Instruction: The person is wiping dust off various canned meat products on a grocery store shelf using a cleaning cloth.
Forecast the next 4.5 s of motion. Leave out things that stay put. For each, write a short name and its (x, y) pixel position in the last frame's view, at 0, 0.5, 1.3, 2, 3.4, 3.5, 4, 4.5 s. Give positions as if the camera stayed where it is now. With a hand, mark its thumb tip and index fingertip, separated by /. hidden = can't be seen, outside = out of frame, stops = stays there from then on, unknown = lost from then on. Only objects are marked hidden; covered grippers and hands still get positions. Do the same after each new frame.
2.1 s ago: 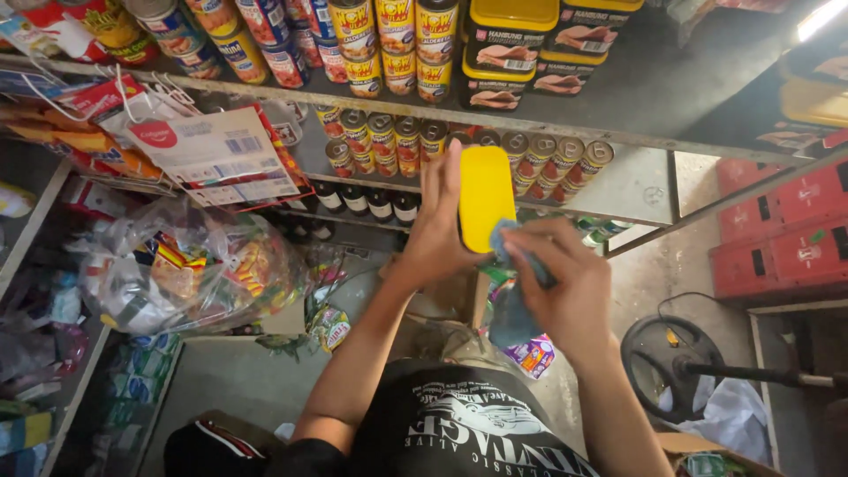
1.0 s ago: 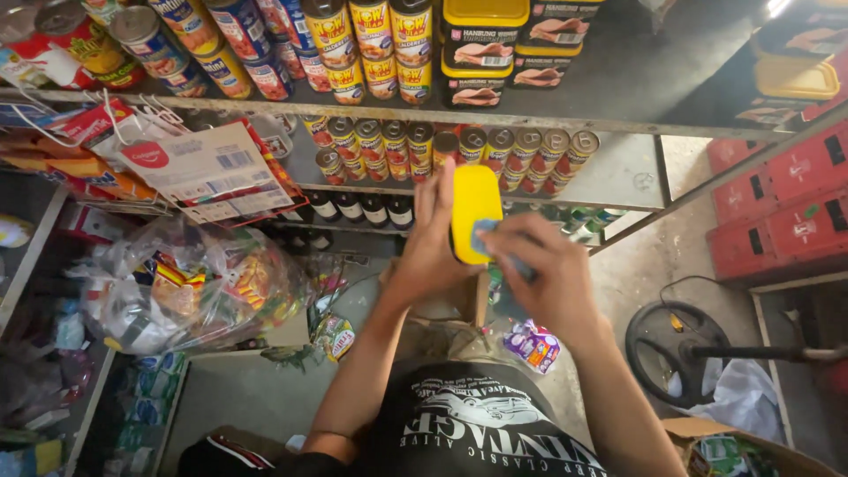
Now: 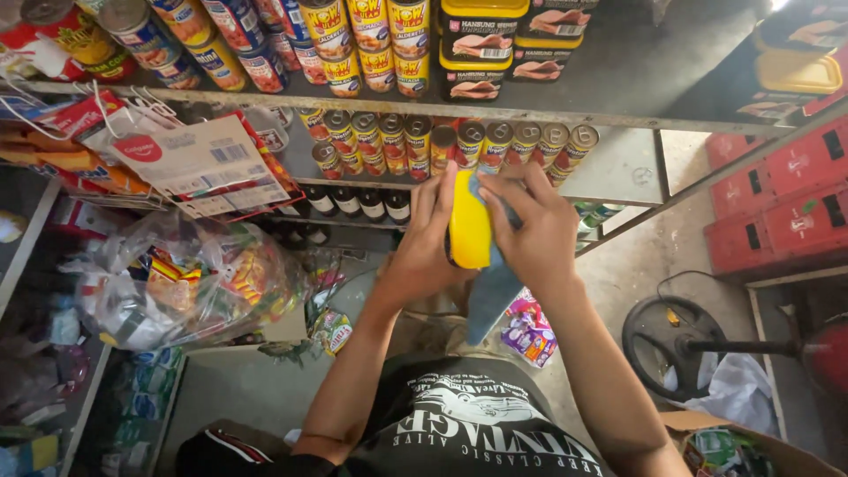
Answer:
blue cleaning cloth: (492, 278) (484, 291) (467, 275) (540, 281) (755, 195) (764, 183) (789, 178) (752, 195)
black luncheon meat can with yellow lid: (469, 220) (453, 200) (460, 204) (558, 182) (818, 65) outside outside outside
left hand: (478, 263)/(449, 163) (470, 243)/(417, 145) (473, 244)/(424, 150) (556, 184)/(513, 114) outside outside outside outside
right hand: (485, 198)/(482, 177) (487, 245)/(474, 222) (457, 264)/(447, 241) (573, 220)/(579, 188) (833, 124)/(826, 106) outside outside (789, 119)/outside

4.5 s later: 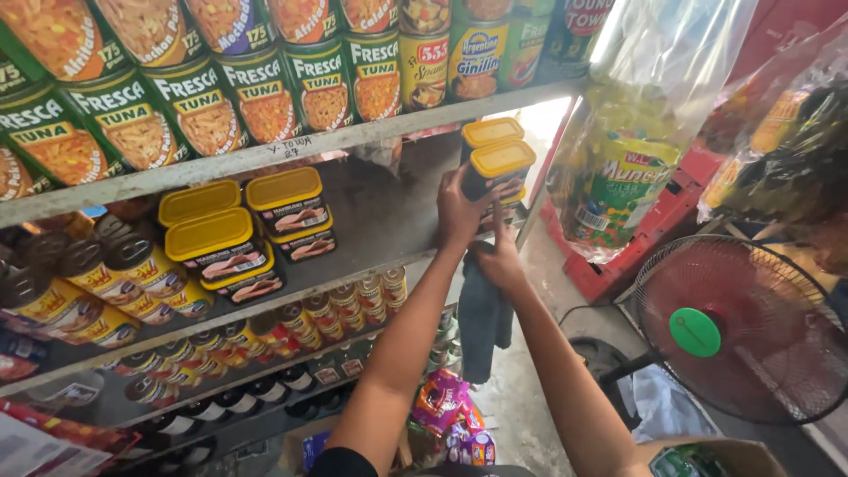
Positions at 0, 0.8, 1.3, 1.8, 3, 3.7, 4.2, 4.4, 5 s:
blue cleaning cloth: (484, 307) (478, 306) (380, 341) (336, 337) (370, 335) (377, 336) (365, 325) (374, 327) (427, 401)
black luncheon meat can with yellow lid: (289, 203) (289, 203) (289, 203) (289, 203) (320, 210) (321, 220) (321, 212) (333, 229) (381, 322)
black luncheon meat can with yellow lid: (306, 241) (306, 241) (306, 241) (306, 241) (336, 247) (337, 256) (335, 245) stops
left hand: (495, 191)/(471, 161) (462, 229)/(450, 210) (347, 280)/(333, 259) (311, 277)/(274, 261) (330, 267)/(283, 252) (323, 260)/(271, 247) (322, 227)/(286, 210) (333, 244)/(300, 222) (328, 334)/(389, 308)
right hand: (473, 248)/(501, 198) (476, 245)/(501, 203) (353, 281)/(351, 242) (318, 267)/(323, 232) (344, 278)/(346, 233) (356, 278)/(363, 228) (337, 267)/(347, 209) (360, 278)/(360, 221) (408, 353)/(393, 301)

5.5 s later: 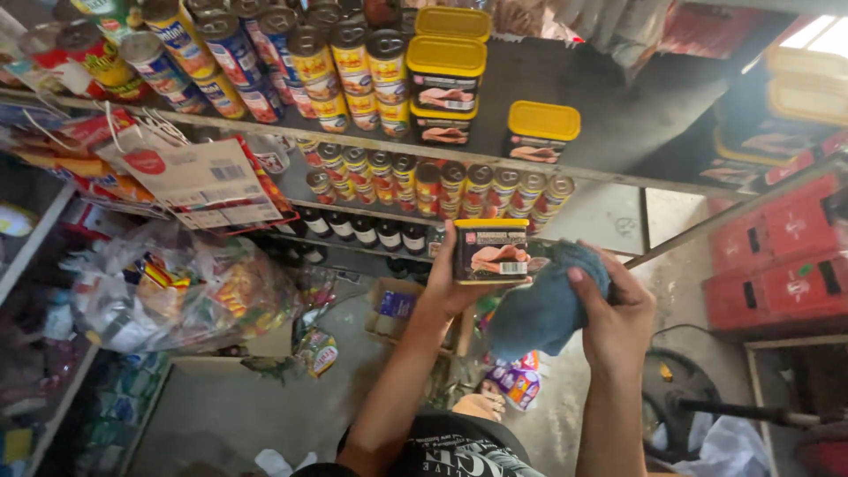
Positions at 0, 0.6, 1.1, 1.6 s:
blue cleaning cloth: (546, 302) (380, 304) (376, 303) (361, 304)
black luncheon meat can with yellow lid: (492, 250) (392, 250) (377, 249) (382, 246)
left hand: (443, 220)/(513, 230) (366, 217)/(414, 210) (356, 215)/(404, 208) (359, 215)/(404, 208)
right hand: (570, 273)/(582, 246) (409, 284)/(389, 258) (400, 282)/(378, 255) (392, 265)/(379, 242)

